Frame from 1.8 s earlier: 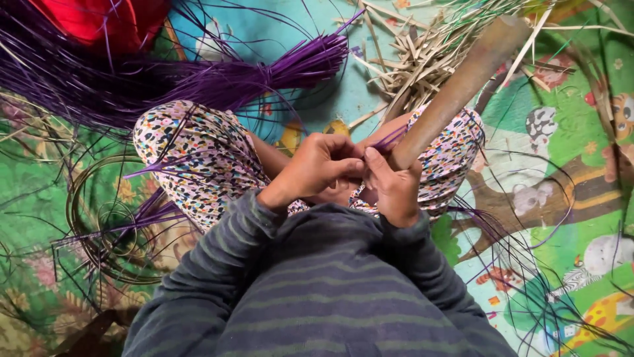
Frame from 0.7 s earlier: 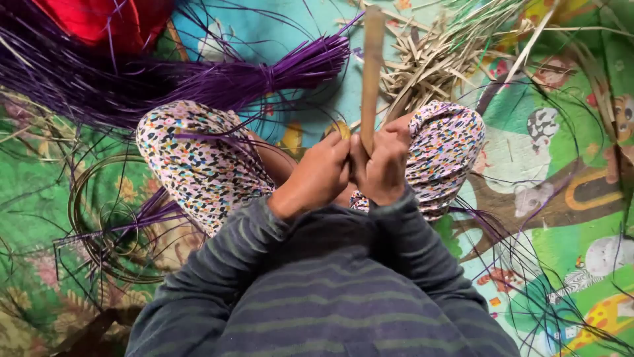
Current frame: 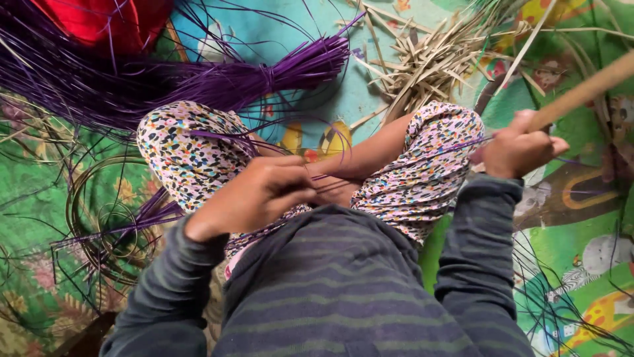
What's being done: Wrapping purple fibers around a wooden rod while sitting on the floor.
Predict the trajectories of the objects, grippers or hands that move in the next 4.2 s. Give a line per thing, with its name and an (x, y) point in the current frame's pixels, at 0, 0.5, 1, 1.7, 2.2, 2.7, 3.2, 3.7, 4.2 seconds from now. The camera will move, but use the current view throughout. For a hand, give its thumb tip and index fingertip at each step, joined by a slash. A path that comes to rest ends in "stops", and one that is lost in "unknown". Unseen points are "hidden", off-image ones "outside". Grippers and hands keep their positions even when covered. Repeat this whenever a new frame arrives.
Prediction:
flat wooden rod: (575, 97) (514, 161) (494, 130) (602, 135) (418, 85) (462, 73) (571, 103) (431, 95) (391, 86)
small bunch of purple fibers: (376, 175) (358, 172) (379, 163) (360, 188) (364, 142) (387, 164) (318, 155) (364, 153) (355, 150)
left hand: (312, 198)/(314, 194) (344, 161)/(345, 165) (367, 172)/(366, 177) (308, 201)/(312, 208) (366, 167)/(363, 160) (376, 214)/(369, 216) (248, 168)/(251, 179) (360, 167)/(356, 161) (357, 173)/(350, 171)
right hand: (530, 111)/(507, 124) (413, 167)/(403, 156) (404, 136)/(399, 142) (584, 126)/(564, 126) (368, 144)/(371, 145) (417, 117)/(405, 117) (537, 104)/(522, 112) (400, 138)/(380, 156) (357, 150)/(359, 153)

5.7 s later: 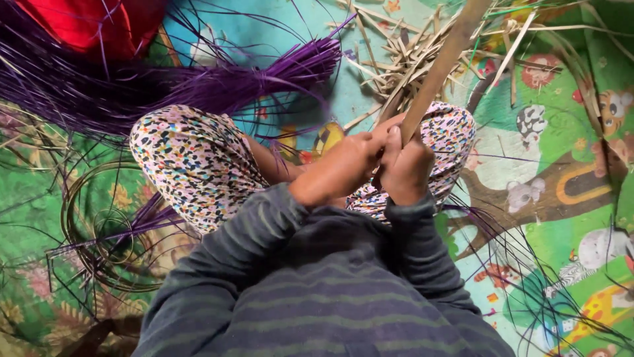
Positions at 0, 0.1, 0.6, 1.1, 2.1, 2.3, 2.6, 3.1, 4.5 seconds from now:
flat wooden rod: (438, 73) (437, 76) (436, 76) (547, 78) (398, 84) (408, 80) (497, 75) (584, 115) (589, 131)
small bunch of purple fibers: (376, 164) (378, 162) (378, 160) (363, 177) (360, 159) (364, 159) (374, 174) (271, 123) (354, 176)
left hand: (380, 163)/(387, 149) (380, 163)/(376, 157) (376, 163)/(372, 161) (349, 185)/(357, 187) (357, 172)/(360, 161) (366, 174)/(367, 167) (359, 185)/(354, 198) (226, 115)/(232, 121) (310, 186)/(311, 199)
right hand: (396, 130)/(395, 133) (395, 130)/(394, 133) (393, 123)/(395, 129) (488, 105)/(472, 119) (367, 140)/(373, 141) (373, 136)/(388, 137) (452, 105)/(436, 124) (545, 125)/(534, 129) (570, 122)/(550, 115)

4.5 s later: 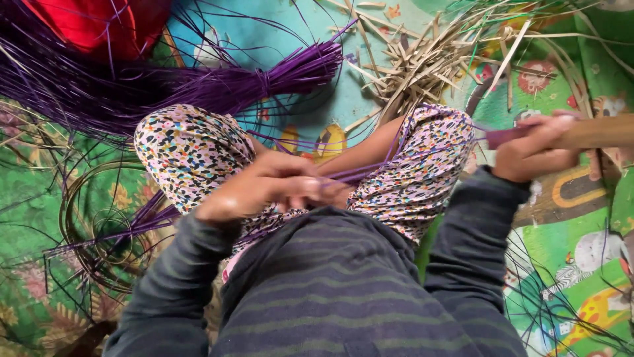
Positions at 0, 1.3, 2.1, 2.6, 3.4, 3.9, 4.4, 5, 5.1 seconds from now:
flat wooden rod: (589, 133) (498, 86) (492, 97) (430, 79) (556, 99) (422, 99) (417, 96) (525, 87) (545, 90)
small bunch of purple fibers: (357, 175) (373, 168) (364, 159) (372, 154) (305, 88) (380, 162) (375, 165) (374, 198) (374, 201)
left hand: (314, 184)/(314, 196) (354, 205)/(347, 200) (343, 181)/(341, 170) (376, 179)/(365, 176) (237, 56)/(209, 21) (383, 164)/(383, 159) (381, 168)/(380, 165) (358, 219)/(348, 224) (341, 226)/(336, 229)
right hand: (570, 123)/(550, 116) (451, 124)/(440, 126) (445, 142)/(434, 148) (387, 125)/(396, 130) (503, 127)/(491, 133) (392, 137)/(398, 143) (385, 138)/(392, 146) (473, 116)/(466, 132) (490, 115)/(483, 127)

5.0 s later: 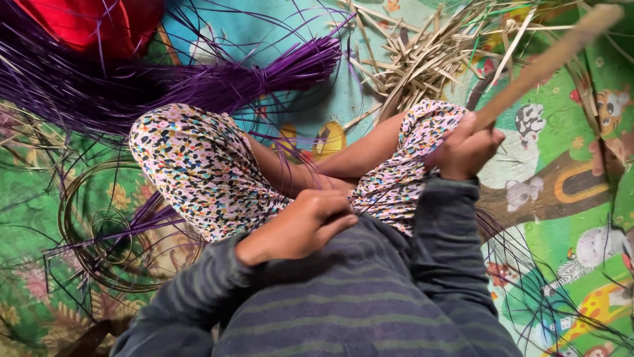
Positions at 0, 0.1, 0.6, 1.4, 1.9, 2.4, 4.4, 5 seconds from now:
flat wooden rod: (520, 85) (540, 89) (606, 137) (520, 172) (507, 151) (576, 142) (549, 110) (482, 101)
small bunch of purple fibers: (371, 198) (371, 201) (323, 193) (347, 185) (376, 165) (344, 198) hidden hidden
left hand: (355, 219)/(345, 224) (338, 226)/(333, 230) (253, 213)/(251, 225) (341, 157)/(344, 161) (367, 174)/(365, 182) (317, 209)/(317, 220) (17, 168)/outside (289, 147)/(285, 146)
right hand: (469, 115)/(462, 131) (485, 114)/(479, 126) (596, 128)/(584, 132) (451, 175)/(419, 165) (406, 153)/(393, 155) (555, 127)/(536, 122) (499, 129)/(487, 131) (422, 142)/(432, 126)

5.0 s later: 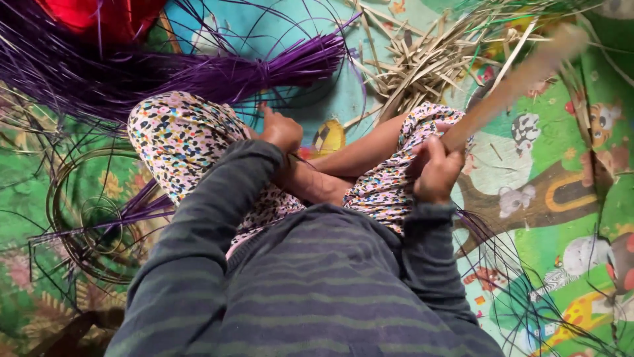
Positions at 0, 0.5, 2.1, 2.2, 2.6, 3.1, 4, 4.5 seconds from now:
flat wooden rod: (490, 104) (404, 116) hidden (608, 168) (458, 98) (370, 91) (337, 85) (346, 85)
small bunch of purple fibers: (295, 154) (301, 151) (382, 95) (400, 86) (407, 111) (427, 120) (422, 147) (400, 144)
left hand: (291, 141)/(286, 140) (297, 123)/(294, 129) (311, 132)/(305, 137) (323, 130)/(318, 142) (349, 139)/(338, 153) (350, 167)/(339, 168) (332, 175)/(324, 179) (336, 158)/(324, 167)
right hand: (428, 142)/(438, 126) (358, 172)/(351, 171) (607, 195)/(600, 189) (592, 165)/(566, 167) (438, 124)/(414, 133) (360, 134)/(346, 137) (329, 144)/(344, 165) (330, 135)/(342, 150)

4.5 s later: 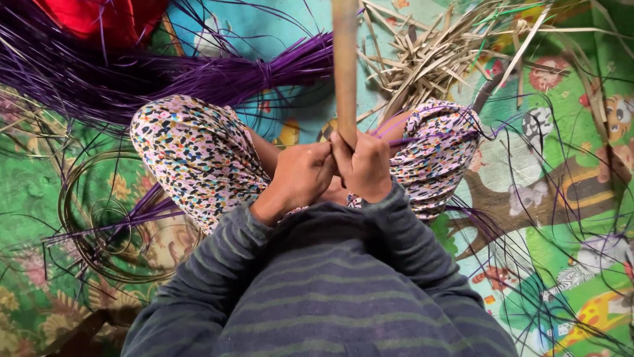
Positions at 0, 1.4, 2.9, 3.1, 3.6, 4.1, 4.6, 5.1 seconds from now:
flat wooden rod: (346, 84) (477, 98) (517, 163) (468, 193) (494, 178) (596, 151) (621, 148) (459, 95)
small bunch of purple fibers: (401, 142) (378, 112) (382, 112) (388, 132) (408, 137) (444, 142) (401, 109) (399, 109)
left hand: (337, 158)/(326, 167) (333, 142)/(337, 162) (339, 141)/(345, 157) (359, 154)/(358, 173) (379, 169)/(370, 188) (371, 193)/(357, 213) (335, 165)/(331, 169) (354, 157)/(353, 173)
right hand: (331, 135)/(343, 149) (413, 126)/(404, 131) (458, 152)/(416, 150) (397, 172)/(369, 161) (406, 150)/(400, 150) (573, 139)/(585, 142) (587, 151)/(574, 154) (414, 139)/(397, 139)

